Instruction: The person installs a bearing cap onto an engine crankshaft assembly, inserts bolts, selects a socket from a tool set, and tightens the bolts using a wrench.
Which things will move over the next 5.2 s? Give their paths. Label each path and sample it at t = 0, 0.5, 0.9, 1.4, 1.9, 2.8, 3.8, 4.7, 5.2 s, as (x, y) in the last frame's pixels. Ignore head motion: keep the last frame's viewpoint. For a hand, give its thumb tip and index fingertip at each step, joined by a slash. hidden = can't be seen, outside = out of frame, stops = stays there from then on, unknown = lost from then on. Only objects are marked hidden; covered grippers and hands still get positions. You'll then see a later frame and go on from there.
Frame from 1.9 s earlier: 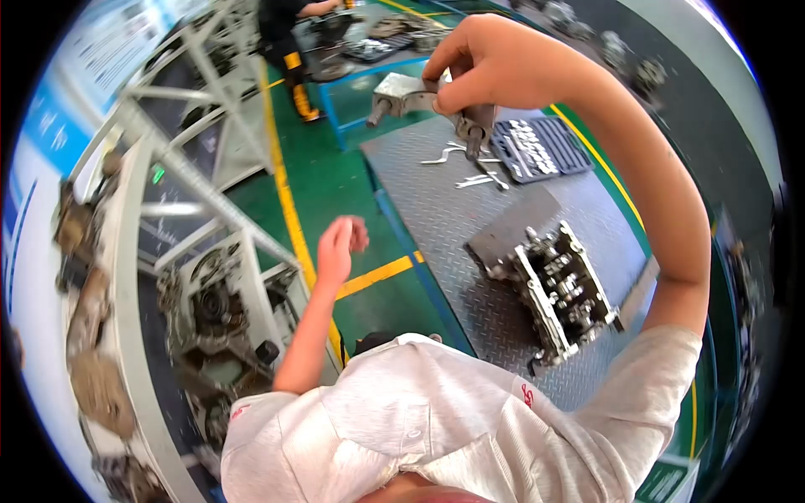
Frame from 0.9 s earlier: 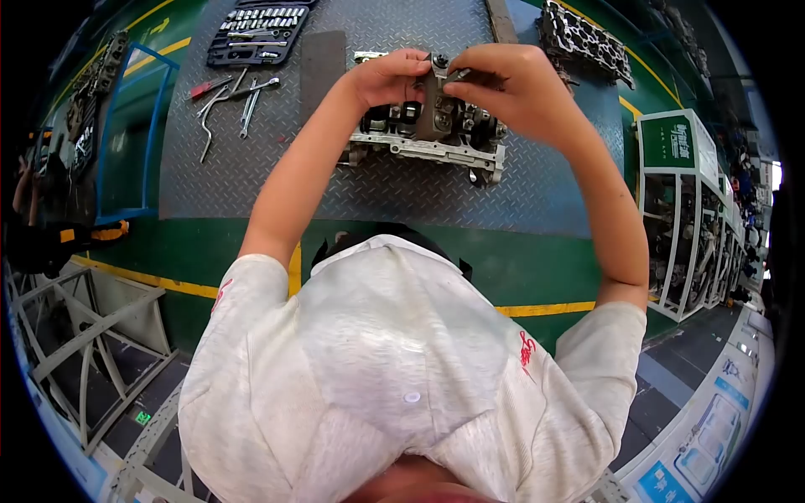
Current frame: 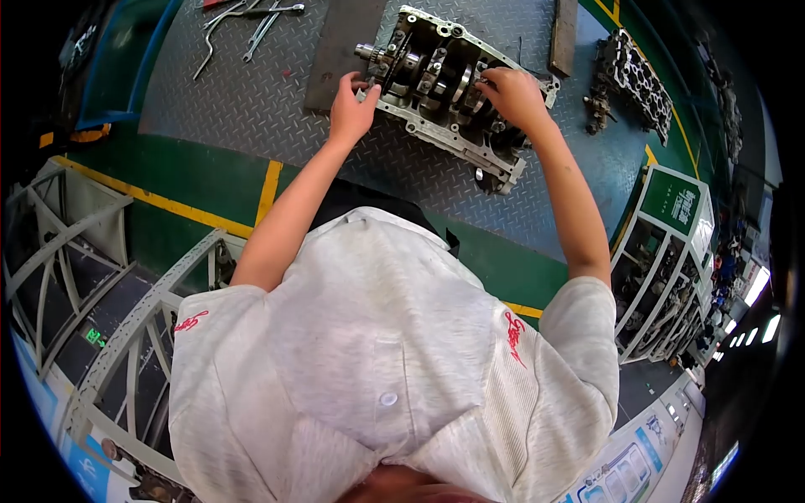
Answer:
left hand: (378, 87)/(356, 74) (379, 89)/(357, 76) (377, 89)/(357, 76) (378, 88)/(360, 78) (378, 88)/(360, 78) (255, 88)/(247, 81) (234, 57)/(214, 55) stops
right hand: (479, 86)/(487, 81) (480, 90)/(487, 82) (477, 91)/(480, 85) (476, 90)/(483, 87) (483, 72)/(488, 69) (481, 77)/(487, 69) outside outside outside

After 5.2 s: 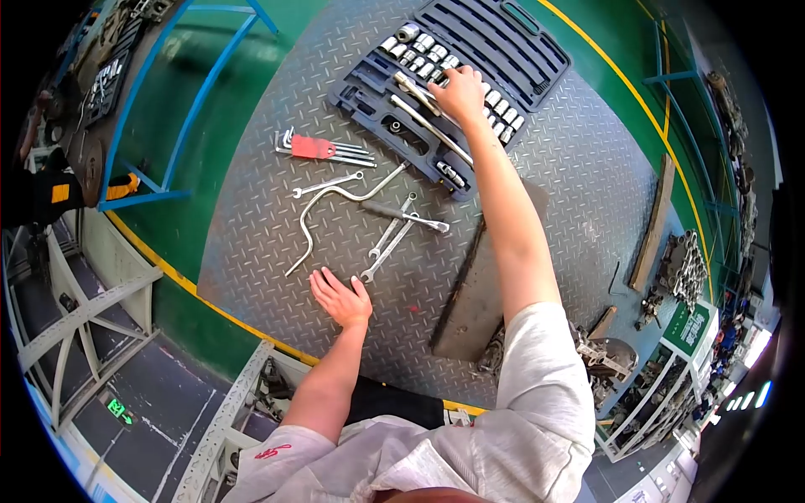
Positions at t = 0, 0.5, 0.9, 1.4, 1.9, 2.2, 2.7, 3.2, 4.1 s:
chrome socket: hidden hidden hidden (469, 105) (471, 111) (480, 95) (490, 111) (465, 96) hidden
right hand: (434, 86)/(448, 75) (473, 53)/(454, 57) (461, 61)/(456, 67) (464, 113)/(470, 103) (470, 121)/(471, 103) (477, 98)/(476, 97) (503, 108)/(494, 113) (458, 99)/(469, 91) (499, 152)/(492, 150)

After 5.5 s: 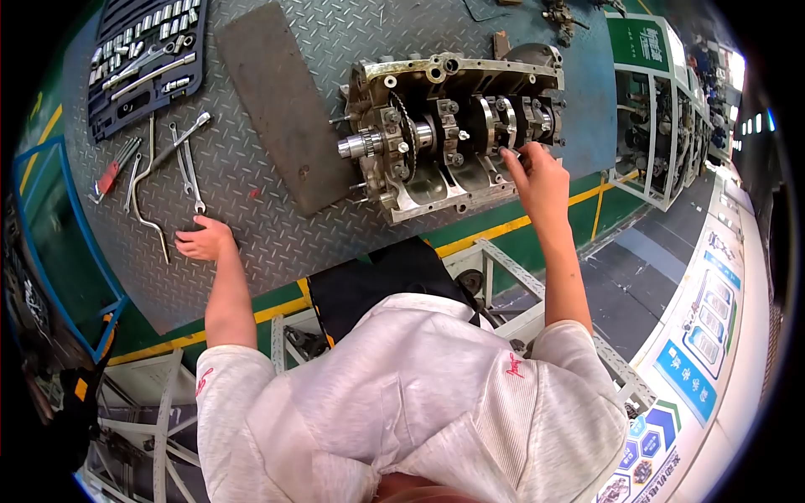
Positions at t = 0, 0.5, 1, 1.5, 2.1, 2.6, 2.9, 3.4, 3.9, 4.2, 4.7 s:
chrome socket: (511, 152) (512, 154) (515, 146) (514, 144) (150, 39) hidden hidden hidden hidden hidden hidden
chrome socket: hidden hidden hidden hidden hidden (134, 50) (128, 43) (503, 135) (511, 154) (515, 147) (512, 152)
right hand: (506, 154)/(523, 158) (518, 146)/(520, 150) (507, 152)/(525, 157) (507, 144)/(525, 162) (145, 50)/(155, 30) (130, 62)/(140, 43) (124, 63)/(136, 41) (504, 148)/(516, 141) (507, 160)/(517, 149) (505, 146)/(526, 159) (502, 152)/(520, 160)

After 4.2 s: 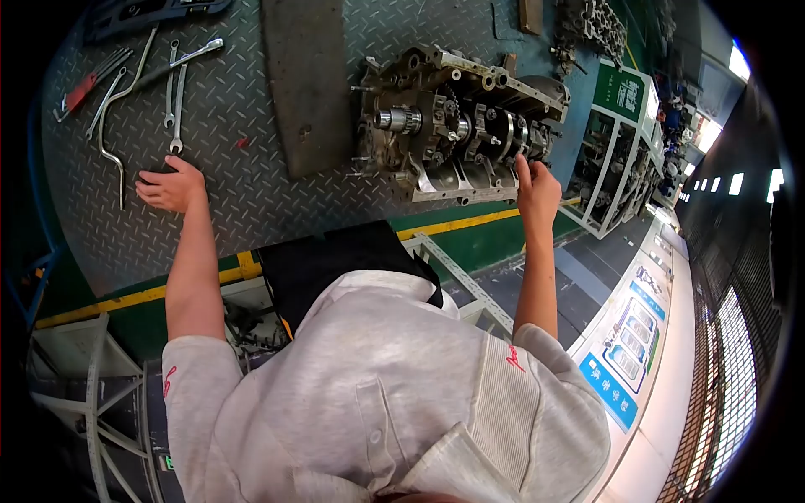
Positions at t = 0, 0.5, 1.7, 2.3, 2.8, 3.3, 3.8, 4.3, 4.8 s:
chrome socket: hidden hidden hidden hidden hidden (150, 96) (524, 175) (523, 164) (504, 65)

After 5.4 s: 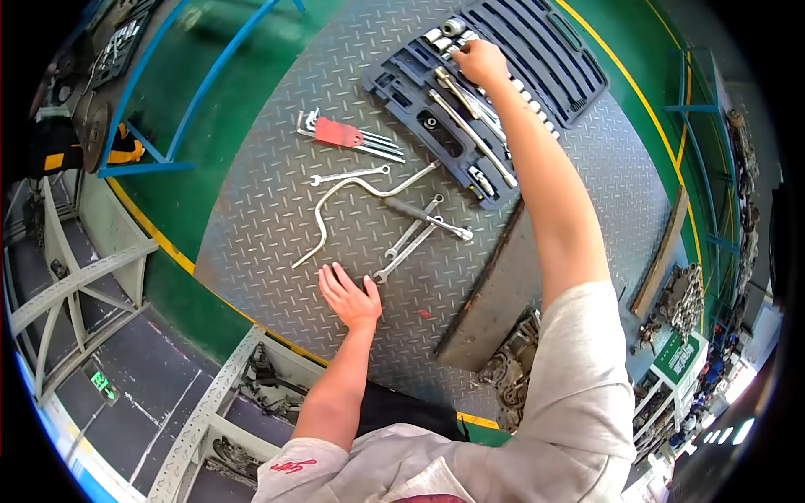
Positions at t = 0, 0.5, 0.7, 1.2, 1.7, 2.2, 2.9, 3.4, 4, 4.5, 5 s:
chrome socket: hidden (453, 42) (502, 88) (535, 341) (585, 436) (577, 435) (578, 434) (584, 426) (584, 429) (568, 214) (401, 196)
right hand: (452, 55)/(462, 54) (446, 44)/(458, 44) (513, 88)/(509, 95) (547, 334)/(543, 334) (582, 438)/(590, 435) (574, 438)/(581, 432) (574, 436)/(581, 430) (579, 426)/(578, 435) (582, 428)/(582, 432) (565, 228)/(568, 211) (405, 232)/(413, 166)

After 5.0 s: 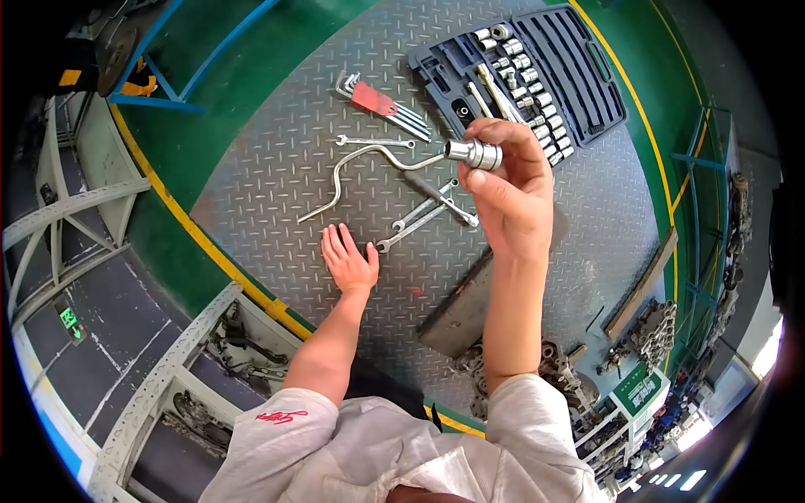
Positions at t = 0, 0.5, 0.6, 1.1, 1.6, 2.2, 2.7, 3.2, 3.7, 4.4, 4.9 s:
chrome socket: (473, 153) (466, 190) (480, 204) (496, 229) (460, 203) (519, 114) (527, 57) hidden hidden hidden hidden
chrome socket: hidden hidden hidden hidden hidden hidden hidden (538, 104) (489, 124) (501, 143) (540, 113)
right hand: (470, 184)/(488, 132) (460, 214)/(494, 181) (459, 221)/(529, 189) (468, 225)/(577, 230) (456, 207)/(470, 198) (508, 108)/(513, 107) (526, 56)/(533, 58) (529, 104)/(534, 104) (479, 132)/(521, 141) (489, 146)/(543, 143) (545, 99)/(536, 100)

